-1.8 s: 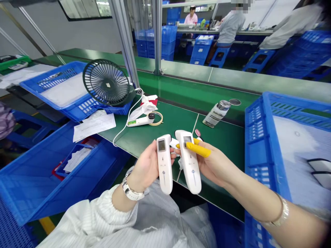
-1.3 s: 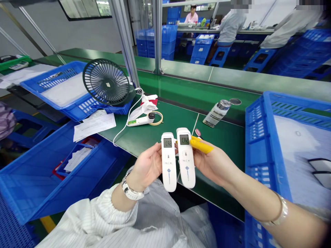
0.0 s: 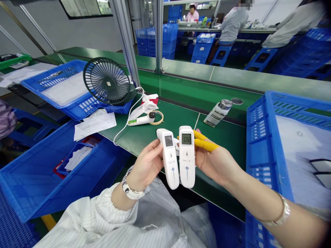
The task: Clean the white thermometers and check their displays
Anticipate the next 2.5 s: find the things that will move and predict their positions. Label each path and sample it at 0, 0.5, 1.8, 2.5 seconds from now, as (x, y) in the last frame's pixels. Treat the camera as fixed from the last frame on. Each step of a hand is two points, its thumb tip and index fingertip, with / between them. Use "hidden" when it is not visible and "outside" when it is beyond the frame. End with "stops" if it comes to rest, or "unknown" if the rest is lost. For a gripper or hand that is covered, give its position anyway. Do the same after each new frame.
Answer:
white infrared thermometer: (170, 158) (170, 160) (172, 166) (177, 144)
white infrared thermometer: (187, 156) (180, 159) (189, 162) (208, 146)
left hand: (166, 144)/(171, 140) (173, 150)/(167, 138) (174, 150)/(174, 143) (180, 151)/(178, 132)
right hand: (193, 138)/(192, 131) (180, 152)/(178, 142) (182, 146)/(179, 143) (193, 142)/(197, 127)

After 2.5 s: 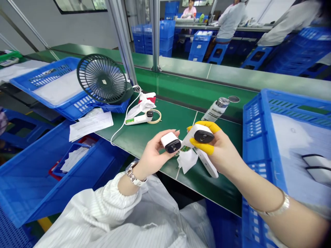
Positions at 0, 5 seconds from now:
white infrared thermometer: (206, 145) (209, 151)
white infrared thermometer: (321, 176) outside
right hand: (190, 141)/(194, 126) outside

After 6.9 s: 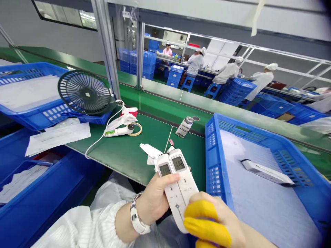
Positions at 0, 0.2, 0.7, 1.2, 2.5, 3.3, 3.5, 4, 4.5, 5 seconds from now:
white infrared thermometer: (170, 189) (167, 186) (167, 187) (165, 188) (164, 188) (165, 188) (164, 188) (139, 174) (127, 174) (126, 171)
white infrared thermometer: (184, 182) (182, 181) (181, 182) (179, 183) (179, 183) (180, 184) (177, 185) (151, 168) (139, 167) (139, 164)
white wiping cloth: (151, 153) (151, 153) (151, 153) (151, 153) (151, 153) (151, 153) (151, 153) (162, 162) (168, 138) (189, 126)
left hand: (180, 174)/(185, 167) (175, 169)/(180, 163) (161, 159)/(178, 159) (159, 159)/(176, 159) (158, 157)/(173, 158) (161, 159)/(176, 160) (169, 169)/(174, 166) (145, 158)/(149, 155) (133, 156)/(137, 153) (131, 153)/(137, 149)
right hand: (196, 240)/(194, 240) (194, 202)/(190, 176) (182, 200)/(173, 190) (181, 203)/(170, 186) (177, 228)/(167, 190) (193, 191)/(178, 196) (181, 200)/(171, 197) (164, 169)/(157, 161) (175, 131)/(171, 129) (193, 118)/(194, 117)

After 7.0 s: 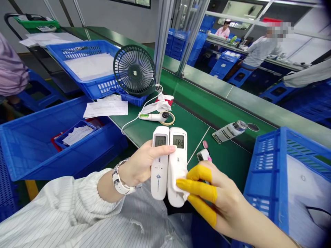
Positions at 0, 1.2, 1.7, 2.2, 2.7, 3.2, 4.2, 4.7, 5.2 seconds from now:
white infrared thermometer: (160, 163) (162, 157) (163, 159) (164, 161) (165, 155) (161, 149) (171, 153) (160, 147) (168, 154)
white infrared thermometer: (178, 165) (179, 158) (179, 160) (181, 163) (182, 158) (178, 153) (186, 150) (174, 144) (184, 152)
white wiping cloth: (179, 176) (188, 185) (191, 173) (189, 182) (184, 189) (183, 207) (174, 190) (186, 171) (182, 185)
left hand: (177, 148)/(179, 144) (179, 142)/(178, 138) (178, 142)/(177, 139) (180, 145)/(179, 143) (181, 141)/(181, 138) (176, 133)/(178, 132) (183, 137)/(185, 135) (170, 130)/(172, 128) (178, 136)/(183, 136)
right hand: (191, 194)/(177, 188) (193, 182)/(187, 174) (191, 176)/(191, 173) (190, 188)/(184, 183) (190, 197)/(185, 198) (207, 235)/(187, 233) (185, 193)/(177, 196) (196, 161)/(193, 152) (193, 164)/(182, 166)

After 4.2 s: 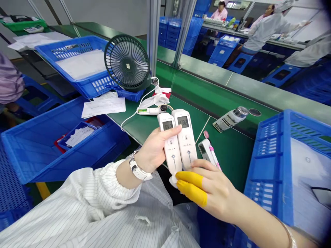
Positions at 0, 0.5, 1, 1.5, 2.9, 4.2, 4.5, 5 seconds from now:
white infrared thermometer: (170, 145) (159, 141) (168, 146) (171, 147) (170, 146) (172, 147) (174, 145) (174, 142)
white infrared thermometer: (186, 141) (173, 136) (183, 143) (186, 144) (186, 146) (188, 146) (186, 144) (187, 140)
white wiping cloth: (175, 180) (186, 161) (183, 175) stops
left hand: (181, 128)/(184, 125) (167, 122)/(170, 120) (177, 128)/(182, 128) (181, 130)/(184, 129) (182, 132)/(185, 130) (181, 131)/(185, 130) (172, 124)/(184, 122) (178, 129)/(177, 120)
right hand: (186, 183)/(179, 186) (197, 151)/(193, 142) (193, 154)/(183, 157) (188, 155)/(181, 156) (191, 166)/(180, 162) (186, 164)/(179, 154) (182, 159)/(180, 158) (188, 159)/(181, 141)

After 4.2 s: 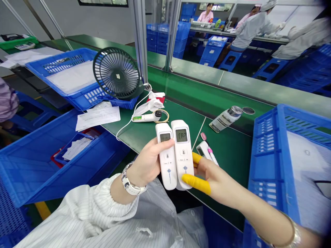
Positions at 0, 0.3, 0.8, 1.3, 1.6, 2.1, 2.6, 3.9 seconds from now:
white infrared thermometer: (167, 156) (169, 154) (167, 152) (169, 153) (175, 151) (152, 145) (182, 165) (180, 175)
white infrared thermometer: (183, 154) (181, 152) (181, 148) (180, 148) (185, 134) (161, 141) (192, 166) (189, 178)
white wiping cloth: (180, 187) (180, 187) (180, 187) (180, 187) (180, 187) (180, 165) (187, 164) (191, 149)
left hand: (174, 139)/(179, 137) (165, 132)/(176, 128) (171, 138)/(169, 128) (178, 142)/(174, 134) (192, 162)/(179, 137) (170, 149)/(162, 140) (198, 179)/(191, 158) (197, 193)/(194, 164)
right hand: (182, 174)/(175, 163) (179, 168)/(177, 166) (184, 168)/(176, 148) (177, 182)/(179, 144) (176, 181)/(172, 151) (187, 171)/(182, 174) (195, 165)/(188, 164) (199, 153)/(191, 150)

